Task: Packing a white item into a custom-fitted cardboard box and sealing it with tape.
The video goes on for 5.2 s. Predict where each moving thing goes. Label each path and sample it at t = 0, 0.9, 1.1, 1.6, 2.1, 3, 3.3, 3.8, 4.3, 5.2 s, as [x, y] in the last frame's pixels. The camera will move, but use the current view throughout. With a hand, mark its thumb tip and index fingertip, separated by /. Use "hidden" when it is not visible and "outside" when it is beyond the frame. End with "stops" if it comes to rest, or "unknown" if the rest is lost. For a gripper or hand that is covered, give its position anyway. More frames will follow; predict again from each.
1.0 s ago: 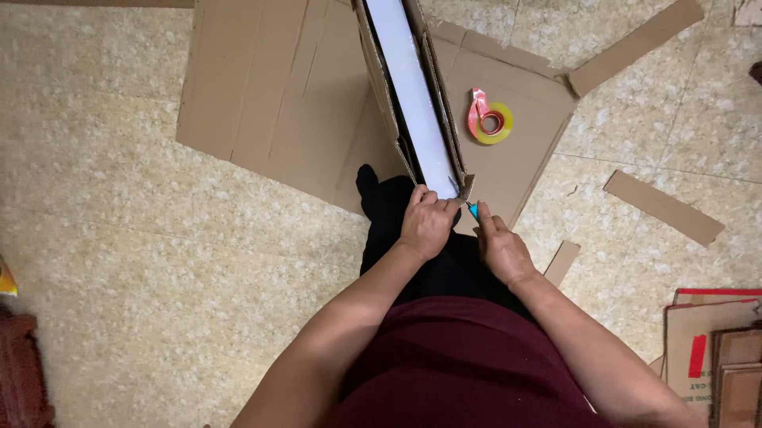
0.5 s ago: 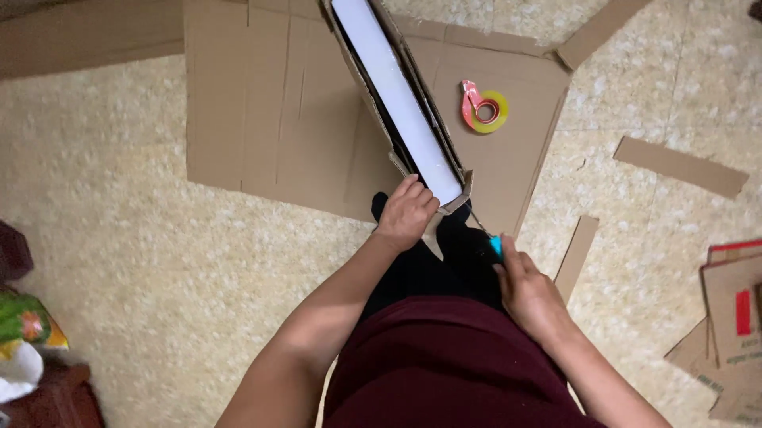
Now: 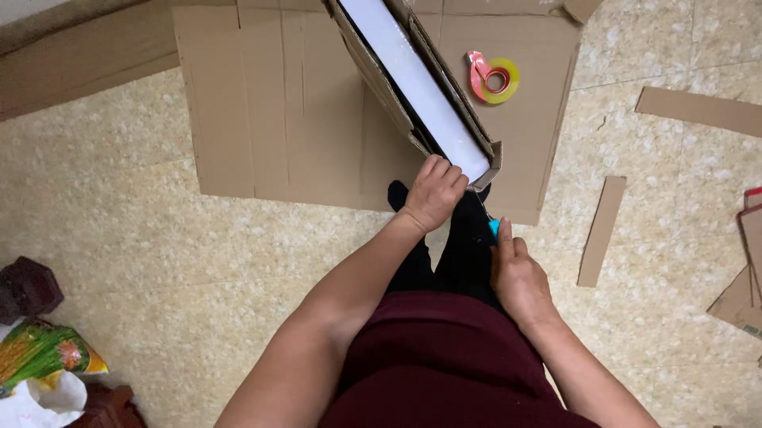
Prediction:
teal-handled knife: [493, 226] [479, 201] [491, 218] [531, 150] [386, 57] [360, 39] [359, 38] [365, 44] [401, 40] outside
narrow cardboard box holding a white item: [411, 86] [411, 79] [414, 84] [419, 124] [442, 129] [437, 122] [437, 120] [442, 116] [433, 109] [438, 108]
left hand: [458, 186]/[459, 183] [462, 188]/[459, 186] [459, 193]/[459, 190] [404, 117]/[378, 95] [368, 57]/[356, 43] [364, 61]/[347, 34] [365, 61]/[349, 33] [364, 58]/[347, 33] [365, 40]/[338, 9] [357, 6]/outside
right hand: [493, 254]/[506, 219] [479, 221]/[488, 192] [501, 244]/[503, 209] [535, 193]/[544, 143] [411, 91]/[400, 44] [388, 69]/[370, 24] [385, 66]/[370, 23] [395, 73]/[375, 30] [418, 82]/[411, 26] [401, 45]/outside

